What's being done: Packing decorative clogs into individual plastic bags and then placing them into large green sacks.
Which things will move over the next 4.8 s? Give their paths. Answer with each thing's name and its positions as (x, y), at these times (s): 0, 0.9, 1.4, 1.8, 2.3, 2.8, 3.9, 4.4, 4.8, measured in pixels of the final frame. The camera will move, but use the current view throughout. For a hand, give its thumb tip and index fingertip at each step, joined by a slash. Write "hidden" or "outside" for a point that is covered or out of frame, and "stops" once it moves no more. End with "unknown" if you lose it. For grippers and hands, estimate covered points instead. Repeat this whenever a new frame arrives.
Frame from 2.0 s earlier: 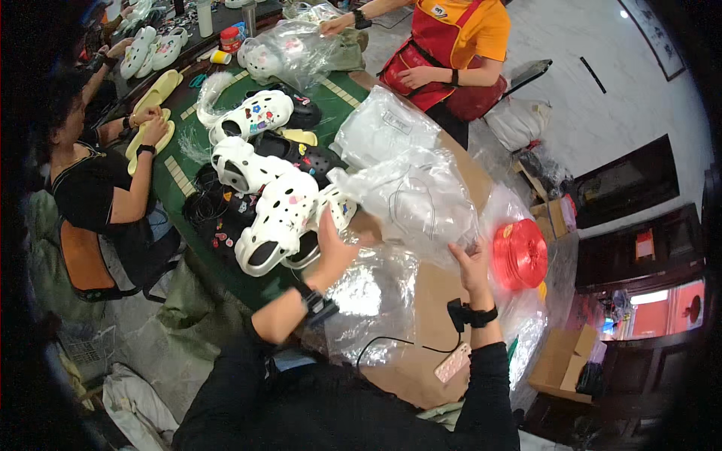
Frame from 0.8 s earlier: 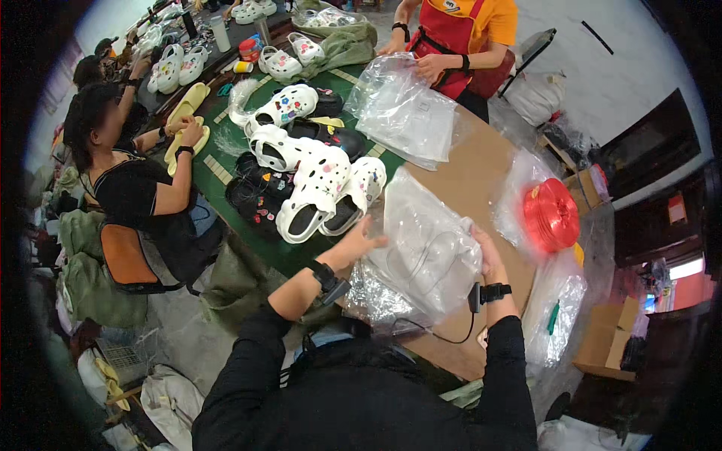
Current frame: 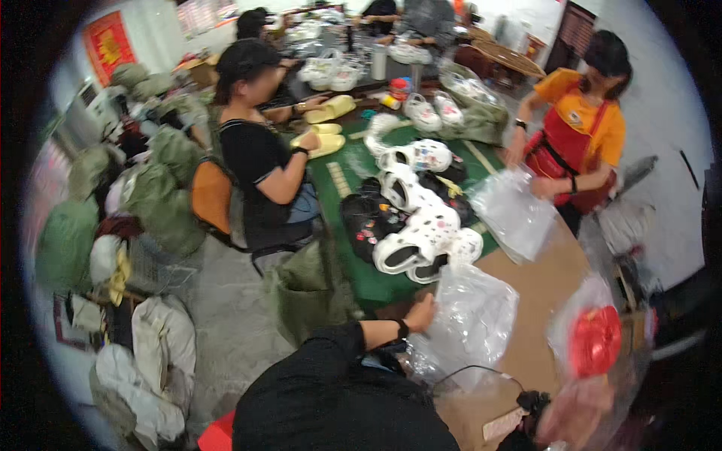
clear plastic bag: (472, 318) (471, 326) (471, 326) (471, 326) (471, 326) (471, 326) (471, 326) (471, 326) (494, 319)
pair of white clogs with charms: (429, 245) (429, 245) (429, 245) (429, 245) (429, 245) (429, 245) (433, 237) (434, 239) (477, 259)
left hand: (436, 305)/(432, 303) (428, 354)/(451, 336) (429, 346)/(445, 338) (437, 346)/(445, 337) (453, 345)/(452, 315) (417, 344)/(434, 338) (404, 347)/(429, 344) (408, 349)/(429, 345) (434, 330)/(446, 326)
right hand: (568, 366)/(572, 361) (540, 328)/(540, 319) (553, 350)/(552, 338) (552, 352)/(546, 339) (493, 292)/(482, 281) (414, 278)/(423, 265) (428, 243)/(430, 240) (437, 250)/(438, 246) (483, 288)/(496, 275)

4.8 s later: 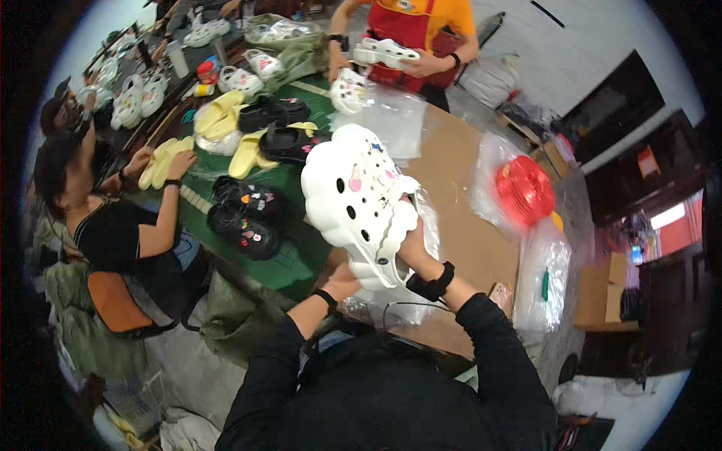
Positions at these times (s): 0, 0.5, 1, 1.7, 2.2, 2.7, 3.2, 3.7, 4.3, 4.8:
clear plastic bag: (415, 231) (356, 222) (359, 216) (359, 217) (360, 210) (375, 215) (360, 220) (366, 219) (372, 211) (362, 216)
pair of white clogs with charms: (359, 203) (448, 253) (431, 289) (408, 293) (407, 294) (404, 300) (409, 291) (408, 284) (404, 274) (388, 270)
left hand: (369, 279)/(377, 267) (358, 267)/(353, 263) (356, 247)/(353, 242) (343, 267)/(363, 256) (360, 243)/(361, 239) (378, 259)/(379, 250) (376, 279)/(384, 269) (367, 284)/(369, 275) (374, 270)/(376, 266) (378, 285)/(377, 281)
right hand: (384, 222)/(388, 202) (451, 276)/(463, 259) (439, 318)/(445, 302) (421, 319)/(421, 301) (416, 317)/(418, 305) (417, 310)/(417, 296) (423, 301)/(420, 290) (421, 298)/(419, 282) (409, 297)/(414, 283) (388, 293)/(389, 281)

